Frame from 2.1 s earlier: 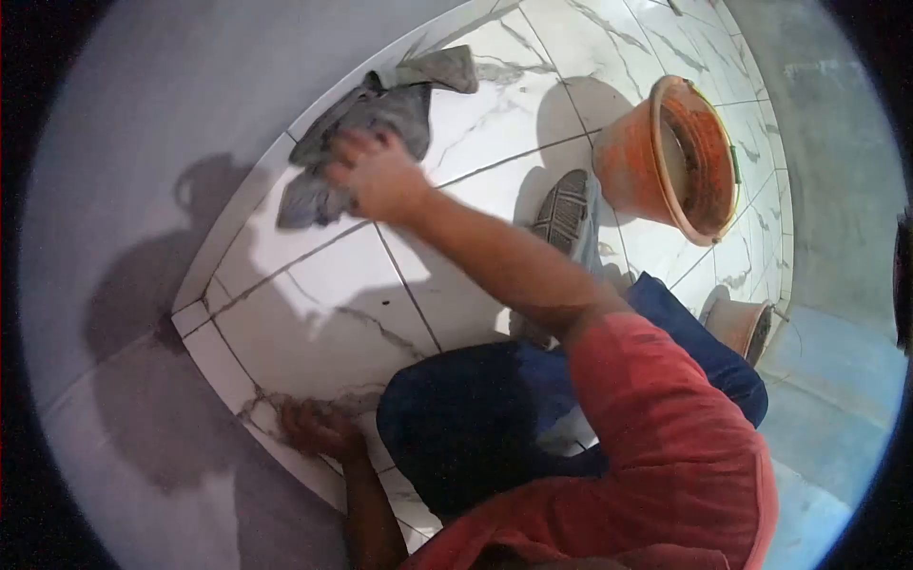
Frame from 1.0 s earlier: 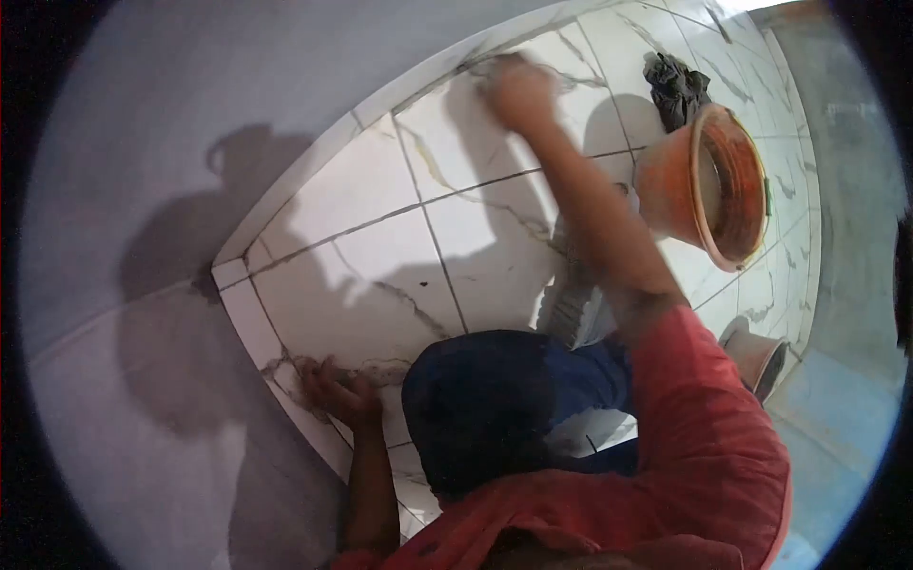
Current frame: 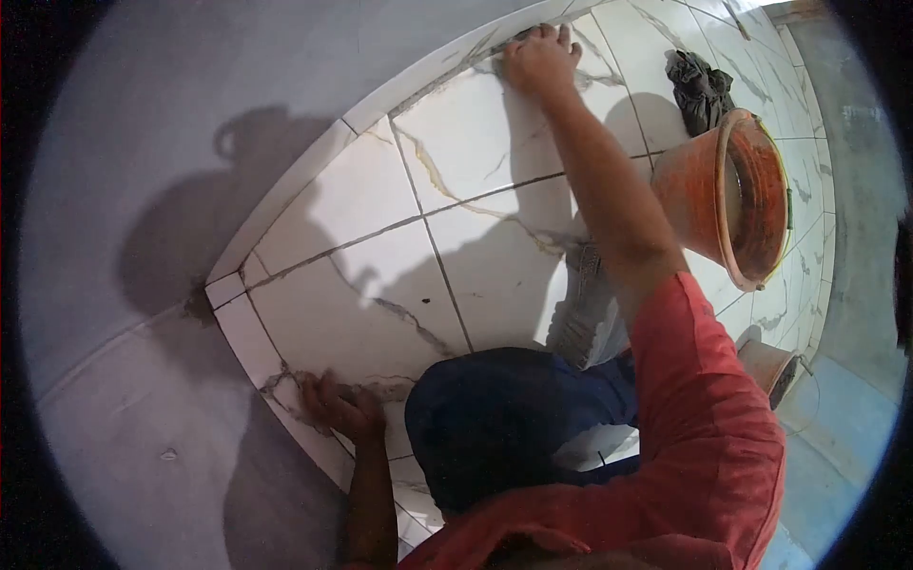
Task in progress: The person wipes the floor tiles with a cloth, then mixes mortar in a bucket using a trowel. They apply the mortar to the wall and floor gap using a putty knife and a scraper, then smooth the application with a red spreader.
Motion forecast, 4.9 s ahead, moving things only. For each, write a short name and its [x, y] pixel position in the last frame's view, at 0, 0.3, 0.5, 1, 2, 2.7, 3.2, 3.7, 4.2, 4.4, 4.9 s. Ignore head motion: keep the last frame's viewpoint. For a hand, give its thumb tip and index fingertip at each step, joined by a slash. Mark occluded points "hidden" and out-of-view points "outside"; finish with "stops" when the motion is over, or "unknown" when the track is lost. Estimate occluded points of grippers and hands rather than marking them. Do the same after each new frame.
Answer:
orange water bucket: [728, 197] [728, 197] [728, 197] [728, 197] [728, 197] [728, 197] [737, 193] [730, 184] [759, 175] [761, 175] [755, 162]
pale bucket of mortar: [767, 373] [767, 373] [767, 373] [767, 373] [767, 373] [767, 373] [767, 378] [774, 355] [775, 252] stops
wooden-handled trowel: hidden hidden [790, 477] [786, 443] [780, 413] [782, 273] stops
black flat scraper: hidden hidden hidden hidden hidden [667, 181] [667, 181] [667, 181] [667, 181] [667, 181] [695, 167]
left hand: [353, 388]/[326, 374] [354, 390]/[325, 376] [358, 393]/[327, 380] [328, 435]/[305, 422] [778, 450]/[780, 438] [740, 356]/[730, 327] [729, 234]/[716, 226] [713, 227]/[703, 221] [747, 206]/[733, 188] [746, 201]/[718, 185] [695, 176]/[685, 150]
right hand: [511, 44]/[536, 28] [415, 128]/[435, 90] [476, 259]/[485, 205] [810, 470]/[820, 463] [783, 432]/[782, 427] [776, 438]/[771, 440] [759, 396]/[756, 388] [753, 380]/[752, 372] [780, 304]/[768, 292] [790, 309]/[770, 296] [787, 358]/[775, 344]

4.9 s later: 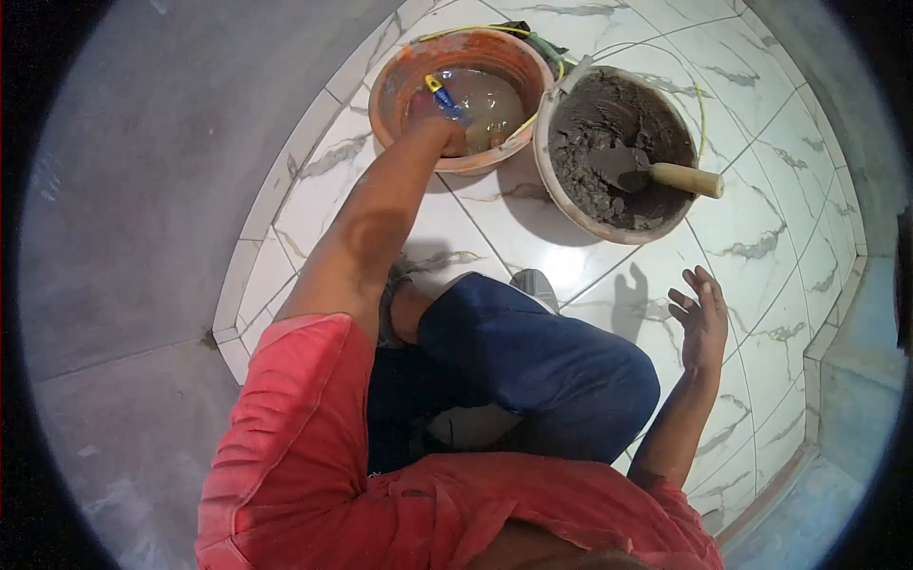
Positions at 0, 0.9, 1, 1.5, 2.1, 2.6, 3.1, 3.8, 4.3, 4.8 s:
wooden-handled trowel: [653, 172] [653, 172] [653, 172] [651, 171] [671, 175] stops
orange-handled putty knife: hidden hidden hidden hidden [453, 102] [618, 188] [622, 193] [627, 202] [634, 195] [616, 182]
black flat scraper: [463, 139] [477, 84] [479, 75] [483, 86] [459, 123] [465, 118] stops
left hand: [454, 149]/[450, 132] [471, 128]/[466, 124] [461, 97]/[465, 99] [463, 96]/[459, 88] [447, 100]/[445, 92] [618, 185]/[612, 172] [629, 200]/[621, 193] [640, 199]/[635, 189] [642, 202]/[629, 197] [617, 185]/[609, 177]
right hand: [711, 280]/[698, 269] [667, 218]/[675, 193] [673, 206]/[679, 181] [670, 189]/[675, 173] [703, 261]/[706, 247] [698, 264]/[701, 247] [697, 260]/[698, 243] [673, 254]/[678, 235] [669, 239]/[674, 224] [679, 229]/[683, 222]

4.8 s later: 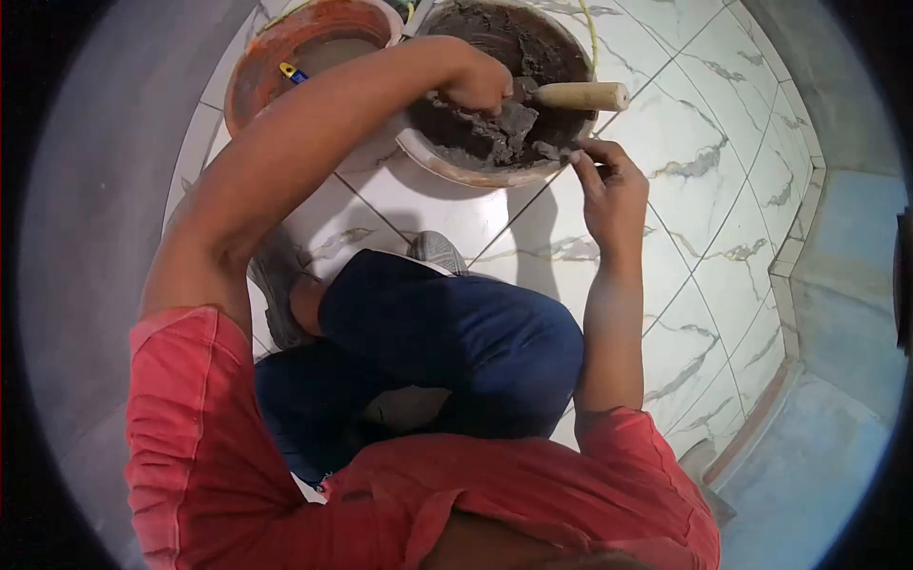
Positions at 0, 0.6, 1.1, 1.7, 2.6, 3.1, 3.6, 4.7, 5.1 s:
orange-handled putty knife: [492, 117] [504, 130] [411, 126] [185, 300] [184, 257] stops
left hand: [491, 120]/[485, 114] [506, 126]/[497, 122] [431, 128]/[429, 141] [182, 291]/[185, 284] [202, 324]/[195, 314] [179, 258]/[183, 256] [181, 269]/[186, 259] [207, 344]/[189, 337] [209, 343]/[191, 336]
right hand: [576, 156]/[582, 146] [556, 155]/[564, 146] [542, 104]/[546, 89] [168, 314]/[173, 272] [193, 265]/[186, 245] stops

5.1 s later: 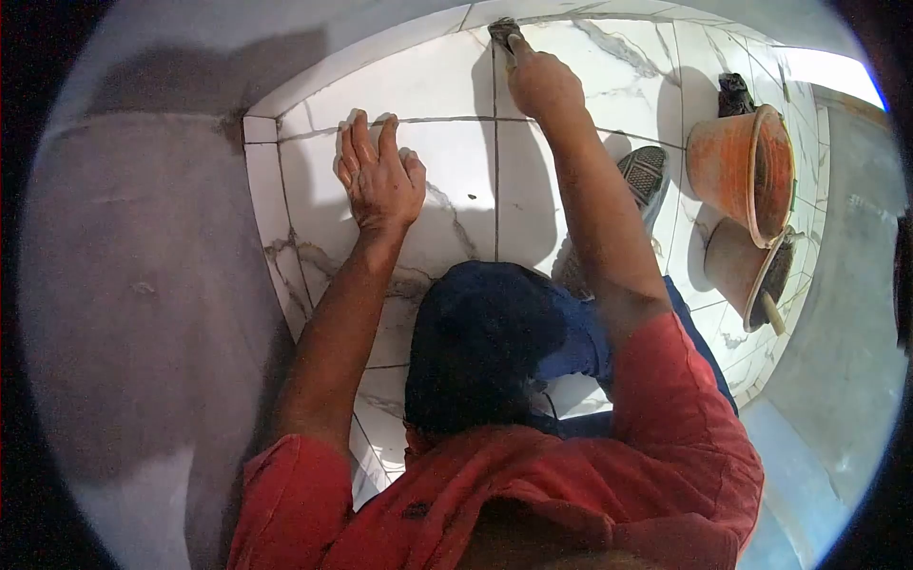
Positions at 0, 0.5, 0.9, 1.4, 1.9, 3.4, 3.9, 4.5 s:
orange-handled putty knife: [508, 40] [512, 40] [516, 37] [514, 37] [514, 39] [529, 58] [523, 43] [542, 28]
right hand: [521, 66]/[523, 45] [524, 64]/[526, 43] [533, 59]/[528, 35] [535, 62]/[529, 37] [528, 65]/[523, 40] [551, 90]/[543, 63] [531, 70]/[532, 48] [565, 43]/[552, 31]

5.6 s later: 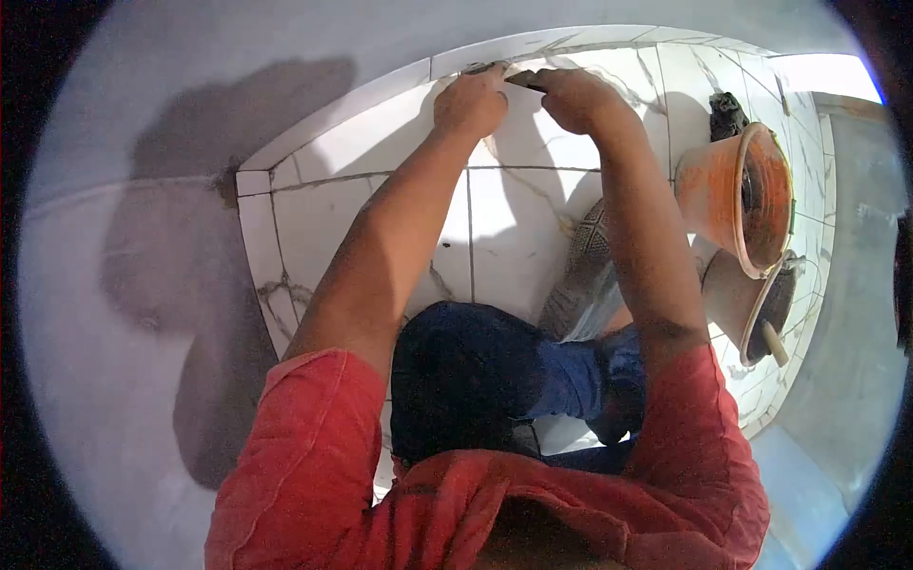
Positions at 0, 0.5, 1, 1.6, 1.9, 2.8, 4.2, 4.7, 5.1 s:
orange-handled putty knife: [528, 81] [507, 77] [510, 77] [499, 78] [494, 81] [518, 87] hidden hidden [784, 309]
left hand: [497, 96]/[497, 75] [410, 140]/[411, 114] [400, 154]/[404, 136] [402, 156]/[405, 137] unknown
right hand: [555, 95]/[540, 83] [520, 105]/[514, 80] [527, 100]/[522, 78] [514, 104]/[513, 81] [512, 107]/[509, 85] [538, 122]/[532, 100] [823, 398]/[823, 372] [824, 344]/[819, 335] [784, 328]/[776, 315]

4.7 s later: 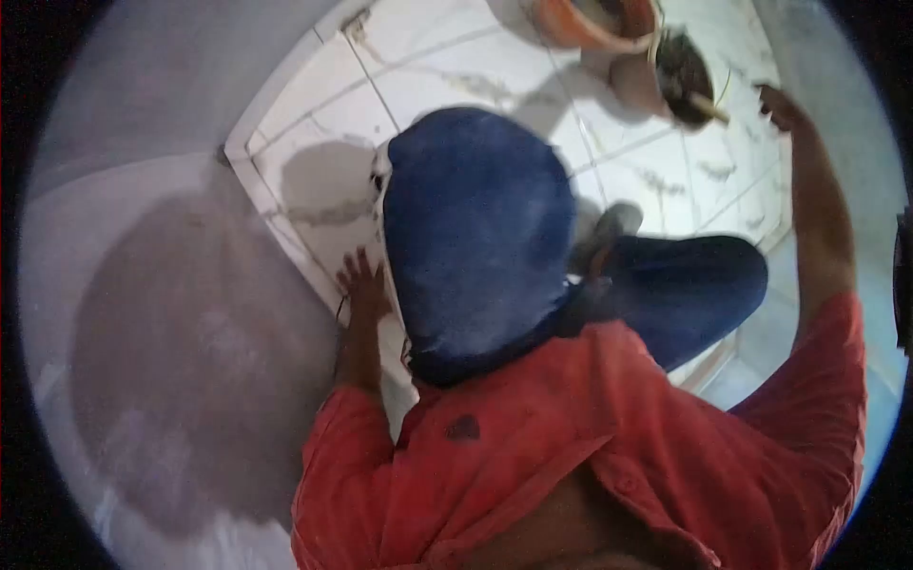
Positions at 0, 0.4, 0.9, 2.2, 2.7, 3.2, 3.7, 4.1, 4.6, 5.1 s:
orange-handled putty knife: hidden [697, 71] hidden [697, 52] outside outside [406, 13] outside outside outside
left hand: [387, 299]/[369, 266] [410, 249]/[391, 220] [422, 226]/[392, 206] [336, 102]/[308, 78] unknown
right hand: [758, 87]/[752, 86] [706, 86]/[694, 79] [659, 85]/[655, 85] [704, 67]/[700, 50] outside outside [413, 16]/[414, 13] outside outside/[591, 2] outside/[555, 5]

